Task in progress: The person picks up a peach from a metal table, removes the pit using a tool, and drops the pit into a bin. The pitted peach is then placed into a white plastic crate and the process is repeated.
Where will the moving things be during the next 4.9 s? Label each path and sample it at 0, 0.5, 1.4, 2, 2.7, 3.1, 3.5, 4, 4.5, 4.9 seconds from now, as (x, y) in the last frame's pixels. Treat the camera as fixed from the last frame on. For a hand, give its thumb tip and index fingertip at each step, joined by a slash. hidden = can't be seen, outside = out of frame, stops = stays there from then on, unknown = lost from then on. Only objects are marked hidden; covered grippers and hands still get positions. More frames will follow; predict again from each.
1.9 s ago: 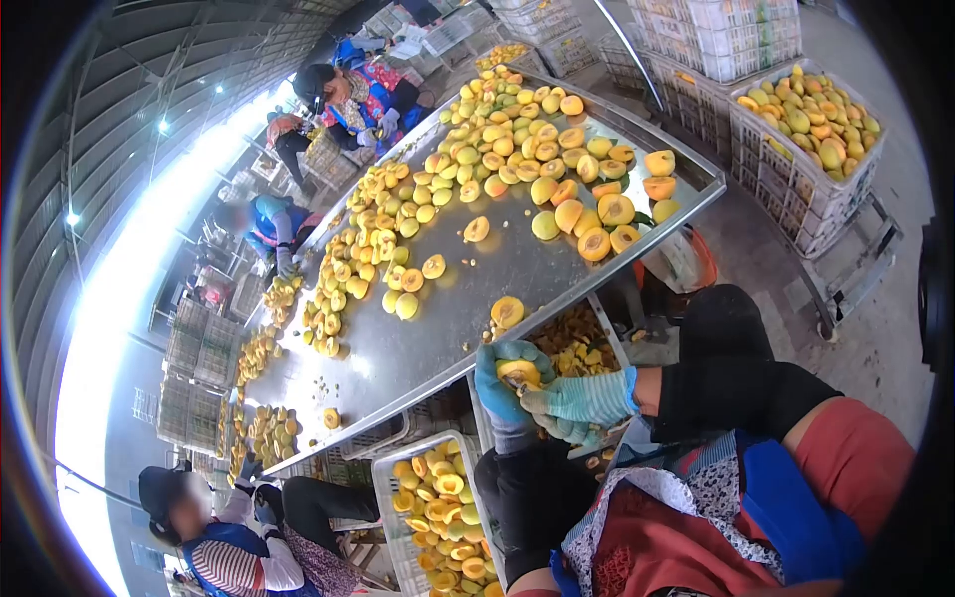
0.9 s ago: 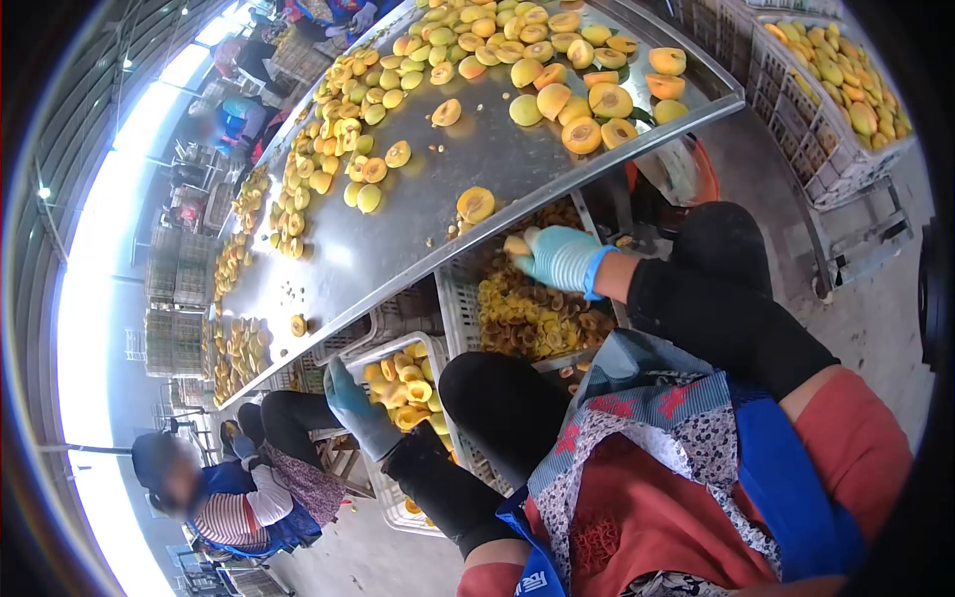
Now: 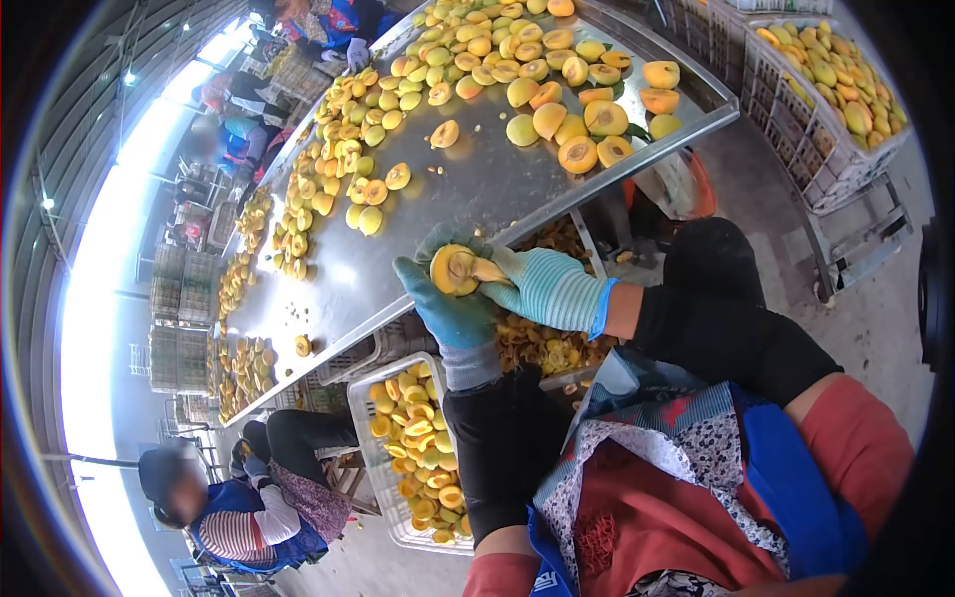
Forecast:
wooden-handled pitting tool: (486, 270) (481, 298) (486, 317) (497, 321) (525, 299) (519, 320) (507, 332) (519, 304) (530, 312) (539, 280)
yellow peach half: (454, 270) (446, 294) (455, 307) (459, 313) (364, 440) hidden hidden hidden hidden hidden
left hand: (400, 267)/(442, 234) (401, 287)/(439, 266) (422, 282)/(467, 282) (423, 288)/(459, 288) (356, 424)/(361, 416) (431, 384)/(415, 375) (422, 473)/(410, 468) (419, 425)/(407, 421) (424, 475)/(411, 472) (375, 455)/(378, 457)
right hand: (486, 290)/(499, 270) (479, 318)/(492, 304) (481, 344)/(497, 354) (492, 342)/(504, 338) (540, 316)/(551, 298) (532, 334)/(540, 316) (517, 344)/(521, 324) (521, 320)/(529, 300) (534, 324)/(537, 305) (538, 295)/(552, 283)

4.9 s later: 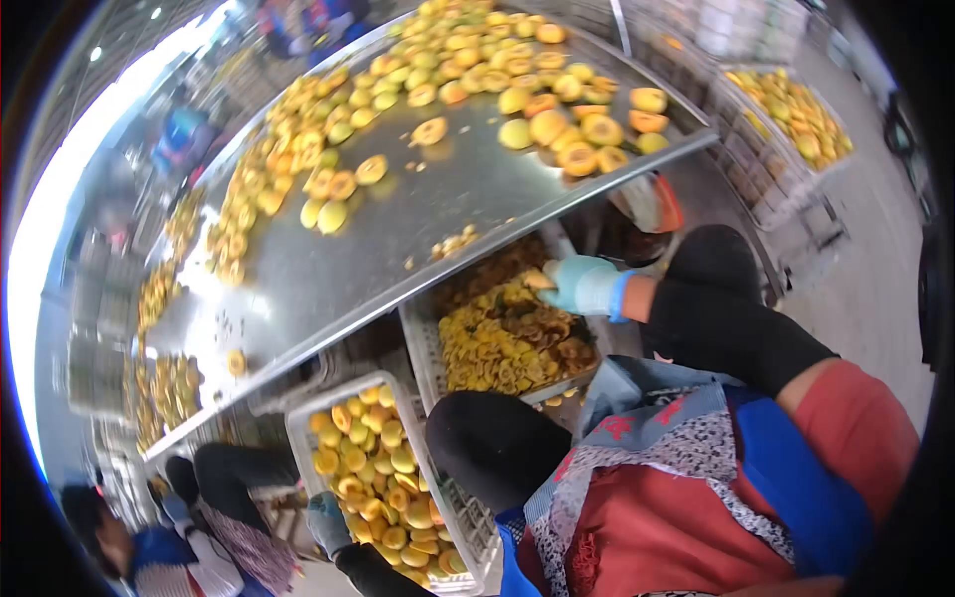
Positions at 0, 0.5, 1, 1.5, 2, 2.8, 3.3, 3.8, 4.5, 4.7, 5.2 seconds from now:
wooden-handled pitting tool: (537, 279) (568, 303) (590, 303) (575, 270) (492, 250) (478, 277) (485, 287) (503, 301) (522, 324) (535, 274) (552, 232)
yellow peach half: (601, 130) (601, 130) (607, 139) (441, 174) (454, 246) (454, 259) (462, 269) (485, 283) (390, 299) (336, 405) hidden
yellow peach half: (577, 158) (577, 158) (527, 191) (471, 231) (477, 210) stops
left hand: (330, 493)/(332, 495) (611, 147)/(588, 110) (611, 148)/(605, 115) (464, 180)/(439, 156) (408, 234)/(437, 206) (410, 247)/(439, 222) (415, 246)/(444, 229) (455, 237)/(494, 257) (343, 288)/(366, 273) (300, 375)/(319, 368) (482, 205)/(446, 195)
right hand: (539, 293)/(548, 283) (587, 314)/(588, 302) (610, 314)/(606, 302) (592, 286)/(585, 275) (498, 273)/(501, 253) (481, 298)/(484, 284) (483, 309)/(482, 309) (506, 324)/(525, 338) (537, 335)/(536, 326) (542, 291)/(550, 279) (561, 250)/(570, 239)

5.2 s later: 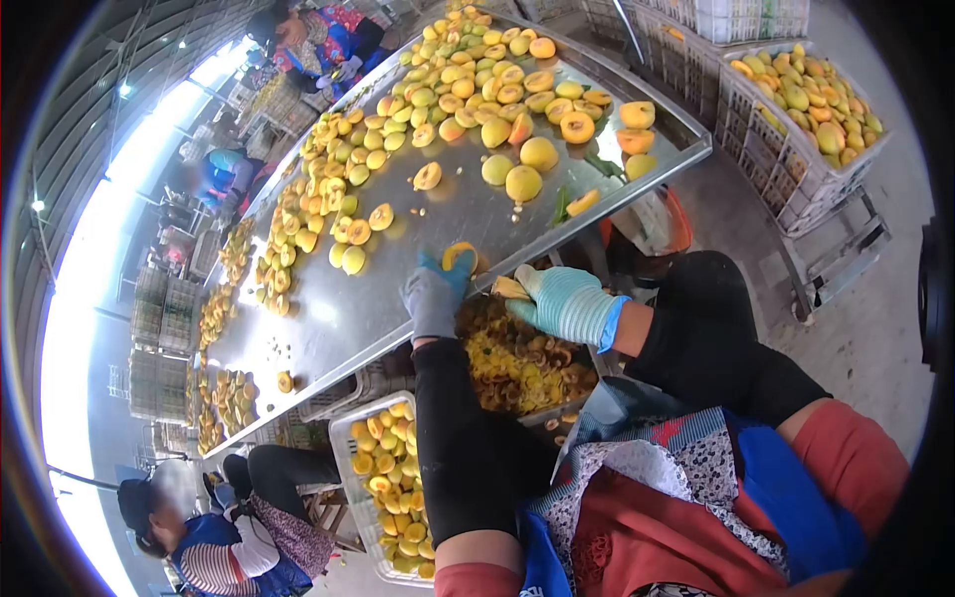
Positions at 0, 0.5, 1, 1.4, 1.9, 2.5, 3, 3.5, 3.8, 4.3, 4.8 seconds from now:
wooden-handled pitting tool: (509, 288) (465, 295) (444, 321) (447, 333) (457, 342) (467, 340) (480, 337) (475, 348) (484, 354) (508, 359) (497, 287)
yellow peach half: (460, 258) (437, 292) (418, 316) (422, 324) (440, 334) (447, 331) (460, 324) (459, 329) (472, 340) (356, 391) hidden
left hand: (459, 258)/(431, 249) (389, 280)/(424, 258) (376, 314)/(402, 288) (381, 314)/(413, 300) (407, 302)/(443, 316) (416, 301)/(457, 314) (424, 297)/(466, 308) (427, 302)/(463, 315) (448, 311)/(478, 327) (316, 381)/(332, 380) (325, 359)/(311, 345)
right hand: (514, 306)/(530, 291) (468, 315)/(477, 291) (442, 339)/(448, 317) (446, 352)/(451, 338) (457, 365)/(478, 377) (466, 361)/(486, 372) (471, 356)/(491, 361) (469, 370)/(496, 385) (479, 377)/(507, 385) (516, 374)/(522, 358) (503, 304)/(519, 292)

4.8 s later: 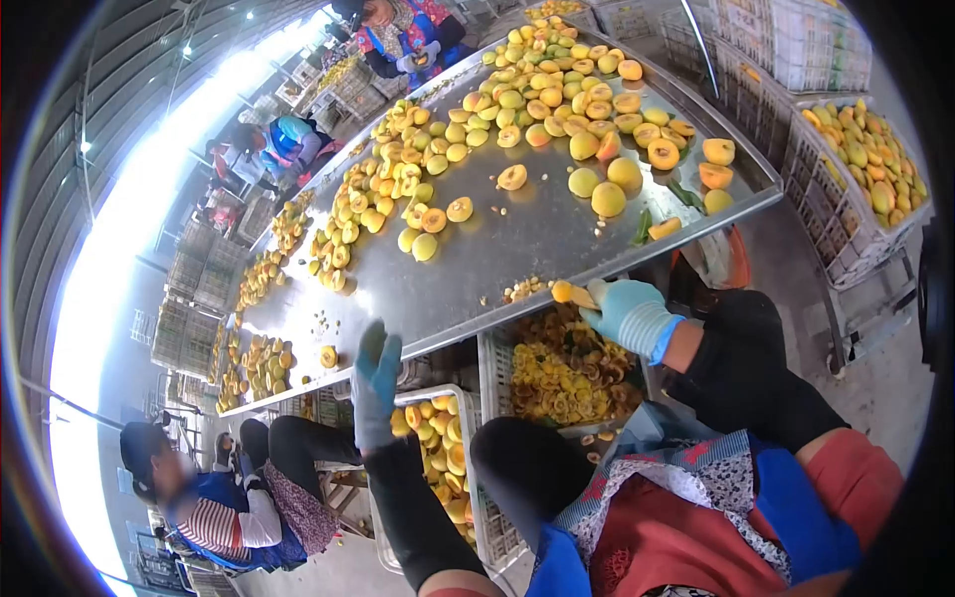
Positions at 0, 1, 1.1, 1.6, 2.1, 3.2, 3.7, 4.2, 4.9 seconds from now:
wooden-handled pitting tool: (579, 296) (573, 113) (582, 84) (569, 68) (521, 88) (477, 101) (528, 338) (661, 392) (528, 312)
yellow peach half: hidden hidden hidden hidden hidden (434, 232) (417, 339) hidden hidden
yellow peach half: hidden hidden hidden hidden hidden hidden hidden (515, 354) (503, 304)
bunch of peach halves: (540, 110) (540, 110) (540, 110) (550, 111) (525, 129) (520, 233) stops
left hand: (394, 339)/(379, 323) (474, 196)/(463, 175) (459, 189)/(440, 170) (456, 140)/(433, 140) (488, 131)/(471, 124) (450, 234)/(431, 221) (400, 340)/(405, 302) (489, 353)/(510, 313) (471, 296)/(485, 268)
right hand: (583, 312)/(598, 303) (565, 129)/(577, 132) (574, 96)/(588, 98) (558, 75)/(577, 81) (511, 95)/(531, 100) (465, 125)/(468, 110) (516, 365)/(518, 354) (646, 420)/(646, 402) (525, 331)/(541, 316)

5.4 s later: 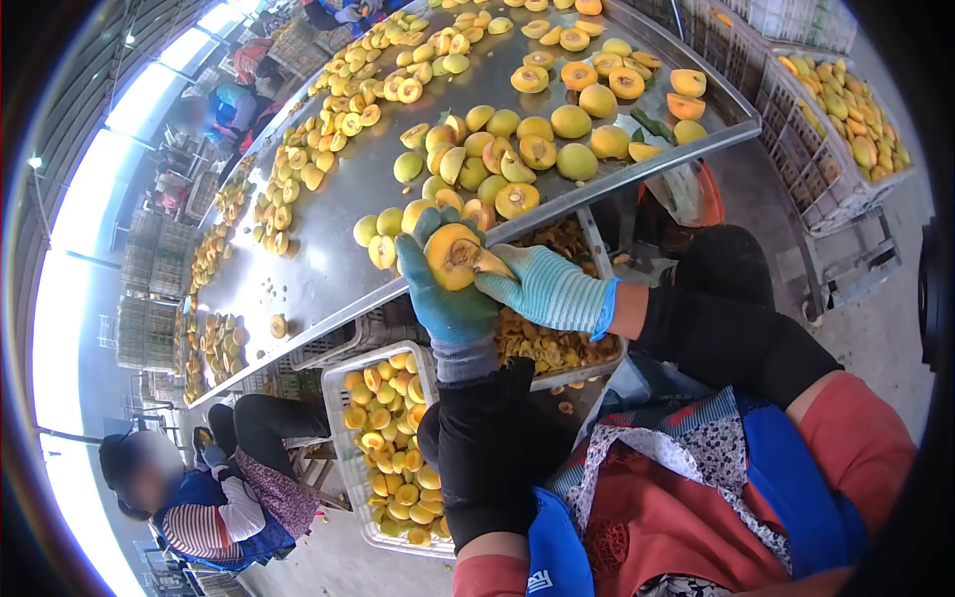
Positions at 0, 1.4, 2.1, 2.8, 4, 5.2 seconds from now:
wooden-handled pitting tool: (486, 261) (481, 288) (489, 291) (511, 288) (504, 306) (519, 257)
yellow peach half: (454, 257) (457, 277) (470, 276) (495, 270) (486, 286) hidden
left hand: (400, 249)/(431, 214) (410, 254)/(460, 239) (437, 248)/(476, 253) (462, 235)/(500, 245) (429, 275)/(479, 263) (448, 219)/(418, 207)
right hand: (480, 284)/(487, 269) (471, 309)/(478, 318) (480, 310)/(487, 314) (497, 304)/(499, 303) (502, 329)/(528, 356) (545, 275)/(552, 255)

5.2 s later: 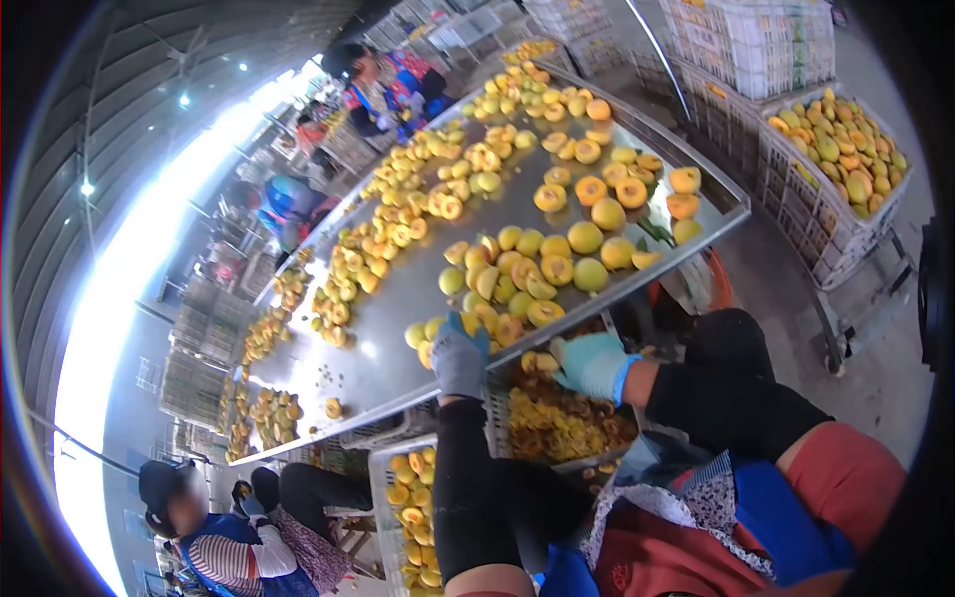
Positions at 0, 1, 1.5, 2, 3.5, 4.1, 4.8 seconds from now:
wooden-handled pitting tool: (539, 361) (503, 385) (508, 373) (503, 363) (514, 389) (518, 399) (528, 380)
yellow peach half: hidden (483, 397) (465, 374) (477, 365) (493, 381) (490, 383) hidden
left hand: (483, 330)/(458, 319) (468, 380)/(466, 362) (483, 368)/(455, 345) (435, 357)/(461, 337) (463, 353)/(502, 363) (440, 365)/(467, 375) (407, 390)/(408, 391)
right hand: (560, 375)/(566, 358) (503, 391)/(513, 414) (506, 393)/(514, 397) (499, 378)/(516, 367) (511, 408)/(528, 423) (519, 422)/(534, 417) (531, 397)/(543, 380)

